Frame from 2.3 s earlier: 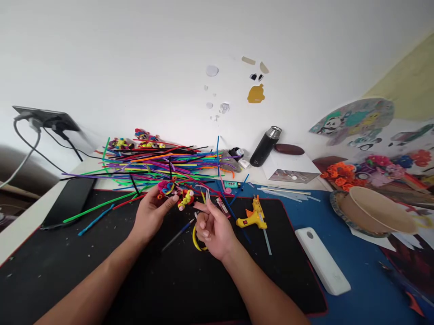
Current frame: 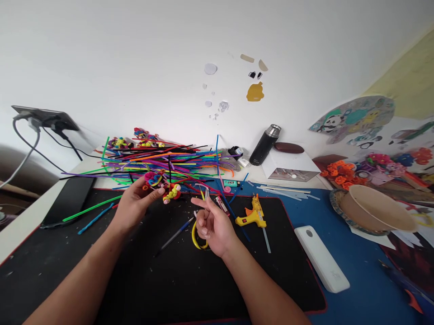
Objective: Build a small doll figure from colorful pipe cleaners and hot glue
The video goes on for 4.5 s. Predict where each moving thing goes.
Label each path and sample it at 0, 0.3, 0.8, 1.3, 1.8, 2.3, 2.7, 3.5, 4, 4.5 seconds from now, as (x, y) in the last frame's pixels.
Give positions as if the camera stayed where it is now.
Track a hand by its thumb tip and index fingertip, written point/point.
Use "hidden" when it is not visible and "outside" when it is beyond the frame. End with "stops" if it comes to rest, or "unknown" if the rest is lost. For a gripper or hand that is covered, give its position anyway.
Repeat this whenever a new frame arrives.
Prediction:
colorful pipe cleaner doll: (163, 187) (169, 196) (172, 198) stops
left hand: (166, 189)/(163, 179) (173, 201)/(173, 190) (176, 202)/(175, 194) (176, 202)/(177, 193) stops

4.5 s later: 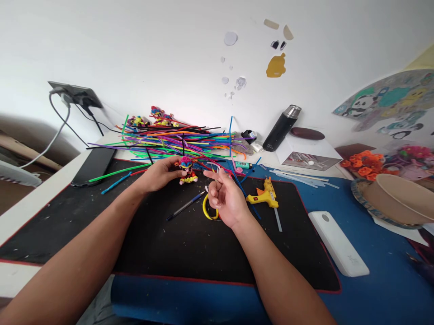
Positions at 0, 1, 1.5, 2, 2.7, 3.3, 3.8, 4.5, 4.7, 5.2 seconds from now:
colorful pipe cleaner doll: (186, 170) (186, 168) (186, 169) (187, 169) (187, 170) (188, 169) (188, 169) (188, 169) (184, 168) (178, 163)
left hand: (191, 173)/(191, 167) (189, 171)/(187, 167) (190, 171)/(190, 166) (190, 172)/(189, 167) (190, 172)/(190, 168) (189, 172)/(188, 164) (190, 171)/(191, 160) (193, 173)/(192, 159) (191, 169)/(189, 160) (184, 161)/(181, 154)

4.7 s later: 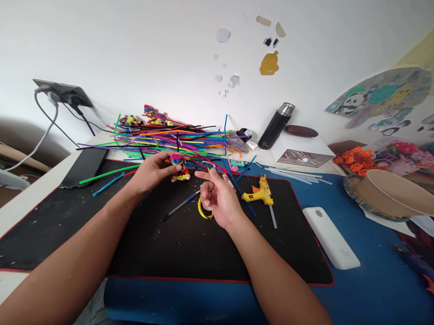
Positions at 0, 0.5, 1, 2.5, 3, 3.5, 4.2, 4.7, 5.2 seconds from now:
colorful pipe cleaner doll: (178, 167) (172, 163) (171, 163) (161, 157) (183, 168) (187, 169) (185, 165) (187, 165) (188, 168)
left hand: (185, 168)/(184, 159) (178, 160)/(176, 153) (178, 161)/(175, 155) (162, 147)/(164, 148) (181, 158)/(182, 159) (184, 161)/(185, 161) (180, 159)/(181, 157) (181, 159)/(183, 158) (184, 160)/(184, 161)
right hand: (211, 165)/(196, 174) (211, 165)/(196, 175) (211, 164)/(195, 175) (204, 168)/(191, 178) (198, 172)/(188, 182) (201, 170)/(189, 181) stops

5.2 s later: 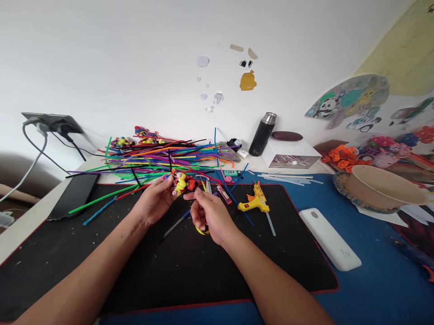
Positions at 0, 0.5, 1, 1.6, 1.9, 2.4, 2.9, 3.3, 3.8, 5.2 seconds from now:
colorful pipe cleaner doll: (182, 184) (181, 183) (181, 184) (181, 184) (181, 185) (179, 183) (173, 183) (176, 192) (175, 194) (177, 195)
left hand: (176, 177)/(177, 177) (175, 177)/(176, 177) (175, 177)/(175, 177) (176, 178)/(177, 178) (176, 178)/(176, 176) (174, 175)/(172, 175) (168, 173)/(168, 175) (174, 178)/(175, 179) (175, 178)/(178, 178) (177, 180)/(179, 179)
right hand: (195, 184)/(183, 197) (194, 184)/(184, 198) (194, 184)/(184, 199) (198, 182)/(182, 197) (197, 183)/(182, 197) (197, 182)/(183, 197) (198, 182)/(187, 197) (195, 185)/(187, 201) (192, 187)/(186, 202) (188, 190)/(193, 205)

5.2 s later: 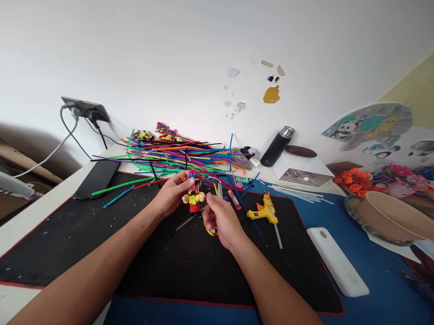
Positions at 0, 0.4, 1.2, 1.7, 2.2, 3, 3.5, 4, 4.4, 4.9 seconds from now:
left hand: (197, 180)/(196, 179) (197, 180)/(196, 179) (193, 176)/(193, 176) (198, 180)/(195, 181) (190, 171)/(199, 181) (197, 186)/(200, 179) (197, 181)/(202, 180) (192, 176)/(205, 172) (193, 174)/(202, 170) (202, 181)/(211, 178)
right hand: (207, 191)/(206, 206) (207, 190)/(205, 206) (209, 190)/(200, 200) (203, 192)/(199, 199) (204, 191)/(200, 201) (200, 195)/(198, 199) (198, 197)/(196, 201) (205, 191)/(203, 197) (205, 192)/(203, 196) (206, 196)/(207, 200)

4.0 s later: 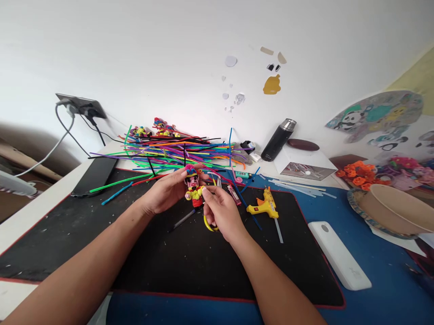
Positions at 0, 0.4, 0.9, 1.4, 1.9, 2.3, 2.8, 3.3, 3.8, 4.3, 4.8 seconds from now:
colorful pipe cleaner doll: (194, 187) (191, 185) (200, 191) (201, 193) (202, 193) (203, 194) (204, 194) (202, 192) (198, 191) (195, 188) (181, 174)
left hand: (189, 171)/(203, 167) (191, 169)/(199, 165) (199, 176)/(209, 173) (203, 181)/(213, 178) (204, 184)/(215, 178) (204, 184)/(215, 178) (205, 183)/(215, 179) (199, 175)/(210, 174) (191, 168)/(206, 170) (189, 165)/(204, 169) (185, 164)/(185, 159)
right hand: (202, 186)/(201, 192) (203, 187)/(201, 192) (205, 191)/(205, 196) (204, 192)/(204, 196) (206, 194)/(205, 196) (205, 195)/(204, 196) (204, 196)/(206, 200) (209, 195)/(210, 197) (212, 188)/(214, 197) (214, 185)/(212, 189) (212, 186)/(210, 192)

